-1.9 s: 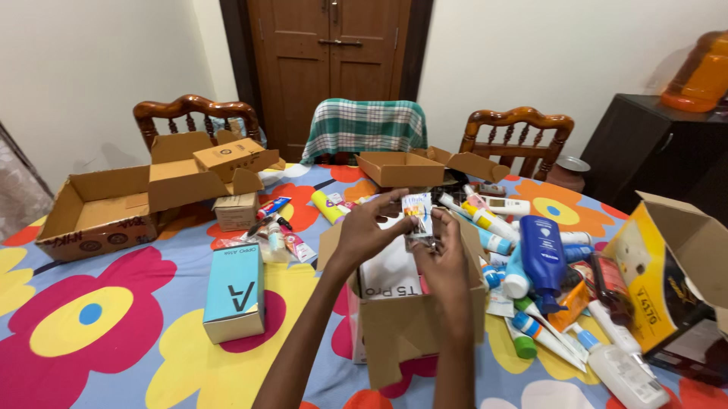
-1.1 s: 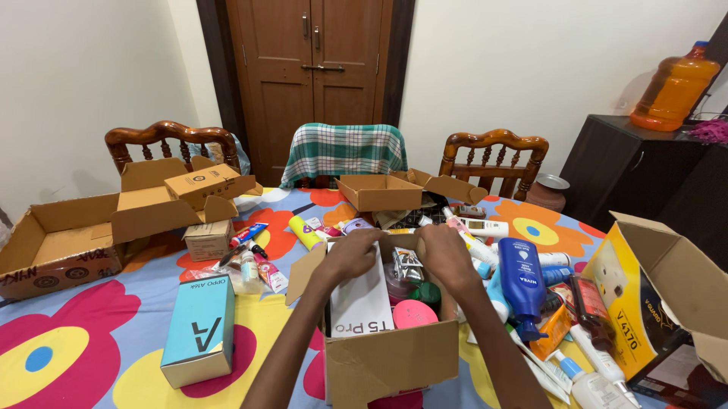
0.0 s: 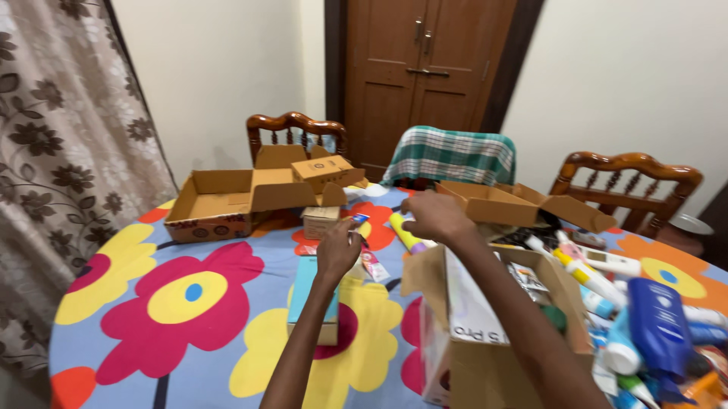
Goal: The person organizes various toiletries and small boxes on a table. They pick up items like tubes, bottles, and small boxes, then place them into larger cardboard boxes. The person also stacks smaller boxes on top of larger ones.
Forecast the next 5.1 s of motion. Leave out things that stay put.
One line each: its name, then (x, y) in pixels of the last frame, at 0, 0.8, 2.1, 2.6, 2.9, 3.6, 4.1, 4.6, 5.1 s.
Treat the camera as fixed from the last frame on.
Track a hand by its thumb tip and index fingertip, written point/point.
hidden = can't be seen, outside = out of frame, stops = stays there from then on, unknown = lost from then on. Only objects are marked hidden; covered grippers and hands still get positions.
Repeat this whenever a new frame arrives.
white mixer jar carton: (506, 335) (506, 335) (506, 335) (506, 335) (506, 335) (472, 332) (491, 341) (488, 331) (488, 330)
clear plastic pouch of dark items: hidden hidden (407, 198) (541, 287) (538, 295) (538, 300) (538, 300) hidden hidden
left hand: (358, 233)/(358, 222) (339, 244)/(335, 237) (377, 213)/(375, 198) (512, 300)/(522, 302) (493, 296)/(516, 301) (403, 331)/(412, 318) (422, 350)/(451, 279) (456, 295)/(440, 285) (459, 301)/(442, 251)
right hand: (409, 228)/(406, 214) (351, 233)/(352, 229) (425, 199)/(425, 198) (563, 303)/(536, 287) (562, 305)/(538, 289) (562, 357)/(560, 339) (553, 293)/(551, 267) (553, 295)/(536, 289) (541, 301)/(526, 291)

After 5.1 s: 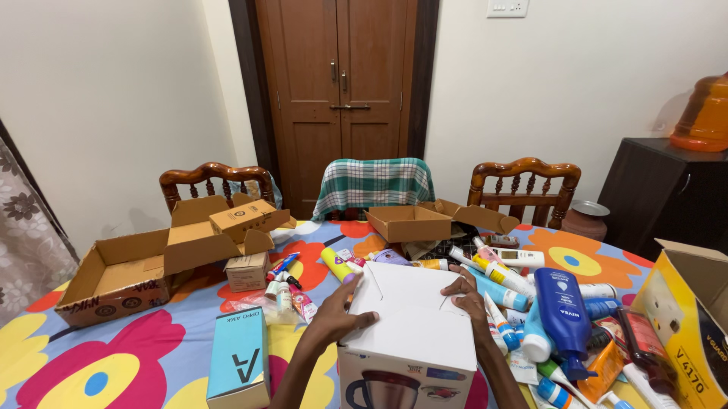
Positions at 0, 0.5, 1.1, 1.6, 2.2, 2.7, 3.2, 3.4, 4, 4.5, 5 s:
white mixer jar carton: (409, 341) (417, 350) (230, 262) (125, 326) (146, 327) (100, 354) stops
small brown cube-shaped cardboard box: (248, 272) (248, 272) (248, 272) (248, 272) (248, 272) (248, 272) (248, 272) (264, 251) (260, 251) (362, 322) (367, 344)
left hand: (378, 318)/(361, 272) (378, 318)/(379, 287) (168, 248)/(175, 203) (54, 314)/(66, 288) (97, 313)/(75, 289) (260, 278)/(243, 254) (281, 271)/(257, 263) (279, 252)/(234, 248) (277, 250)/(237, 245) (374, 322)/(336, 295) (365, 357)/(335, 324)
right hand: (456, 301)/(444, 295) (468, 304)/(456, 300) (299, 207)/(293, 204) (169, 265)/(167, 265) (202, 264)/(208, 269) (329, 268)/(333, 256) (337, 276)/(336, 269) (325, 278)/(325, 268) (350, 285)/(346, 275) (365, 361)/(385, 300) (381, 367)/(393, 333)

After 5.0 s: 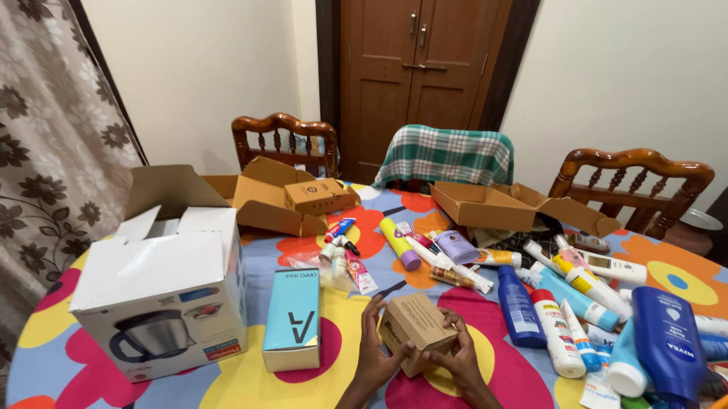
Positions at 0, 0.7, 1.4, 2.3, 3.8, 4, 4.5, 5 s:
small brown cube-shaped cardboard box: (417, 332) (426, 351) (413, 324) (409, 331) (398, 324) stops
left hand: (411, 343)/(383, 302) (410, 389)/(417, 335) (398, 365)/(394, 306) (397, 375)/(387, 302) (382, 355)/(374, 286) (378, 359)/(377, 295) (395, 366)/(382, 296) (426, 354)/(402, 301)
right hand: (424, 356)/(441, 323) (455, 314)/(441, 327) (418, 341)/(427, 297) (424, 346)/(423, 304) (402, 368)/(405, 294) (404, 364)/(406, 295) (407, 358)/(408, 298) (408, 351)/(409, 294)

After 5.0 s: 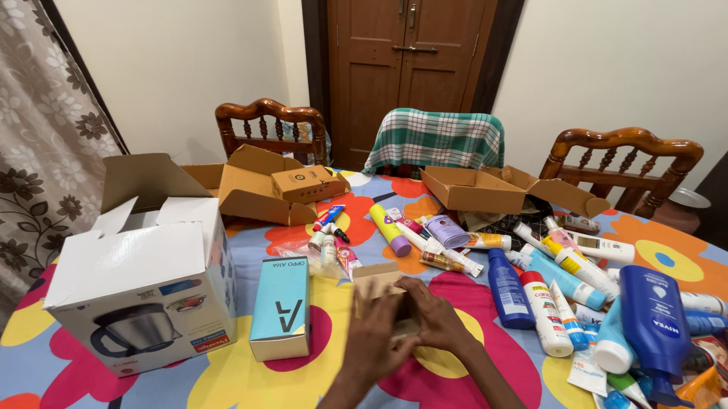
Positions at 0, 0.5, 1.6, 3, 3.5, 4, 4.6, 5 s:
small brown cube-shaped cardboard box: (387, 309) (386, 307) (368, 287) (372, 284) (375, 283) (370, 284) (376, 289) (376, 289)
small dropper bottle with silver collar: (316, 240) (316, 240) (316, 240) (346, 220) (361, 296) (359, 297) (365, 292) (365, 292)
left hand: (416, 341)/(391, 289) (405, 343)/(375, 285) (379, 318)/(344, 274) (371, 313)/(344, 266) (371, 315)/(351, 270) (377, 319)/(351, 270) (377, 314)/(356, 269) (373, 315)/(357, 271)
right hand: (399, 339)/(398, 283) (394, 342)/(396, 282) (382, 238)/(381, 235) (368, 229)/(354, 210) (380, 308)/(373, 290) (370, 287)/(376, 286) (335, 233)/(346, 228) (341, 242)/(349, 227)

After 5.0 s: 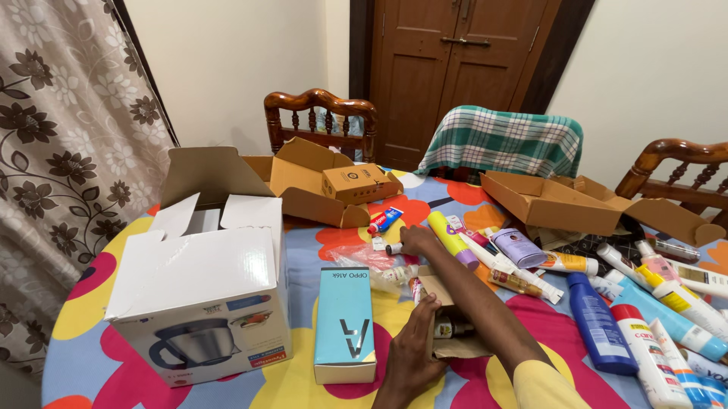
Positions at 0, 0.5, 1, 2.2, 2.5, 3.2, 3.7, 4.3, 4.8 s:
small brown cube-shaped cardboard box: (457, 325) (468, 328) (470, 333) (475, 337) (473, 337) (471, 338) (469, 315) stops
small white-labelled bottle with black cap: (395, 249) (407, 208) (468, 339) (458, 336) (453, 331) (457, 320) stops
tiny white bottle with green band and orange tip: (378, 243) (378, 243) (378, 243) (378, 243) (378, 243) (378, 243) (397, 236) (423, 226) (462, 314)
left hand: (452, 354)/(436, 301) (448, 357)/(443, 305) (464, 371)/(448, 310) (471, 381)/(446, 310) (471, 382)/(447, 310) (469, 373)/(442, 303) (448, 339)/(415, 281) (458, 355)/(427, 302) (451, 359)/(448, 347)
right hand: (395, 253)/(402, 236) (408, 217)/(405, 208) (481, 351)/(477, 332) (471, 353)/(460, 337) (472, 358)/(465, 340) (403, 256)/(407, 254) (378, 229)/(378, 227) (432, 229)/(442, 217) (478, 311)/(470, 303)

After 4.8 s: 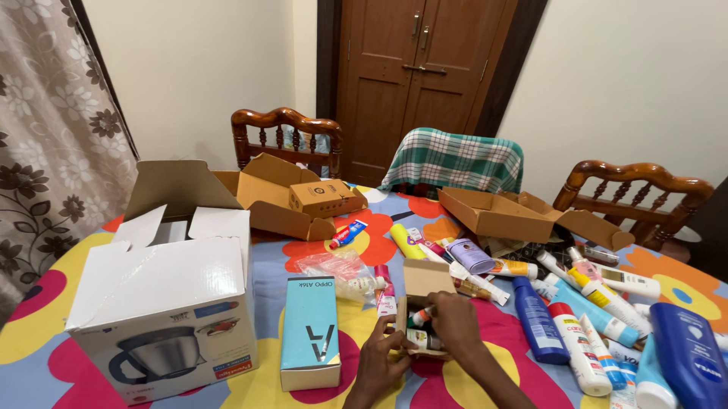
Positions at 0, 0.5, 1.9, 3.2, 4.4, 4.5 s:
small translucent bottle with white cap: (364, 284) (364, 284) (398, 263) (420, 321) (420, 313) (423, 313)
right hand: (437, 312)/(430, 306) (446, 315)/(441, 315) (406, 280)/(403, 256) (436, 332)/(431, 313) (420, 324)/(429, 312) (425, 311)/(435, 306)

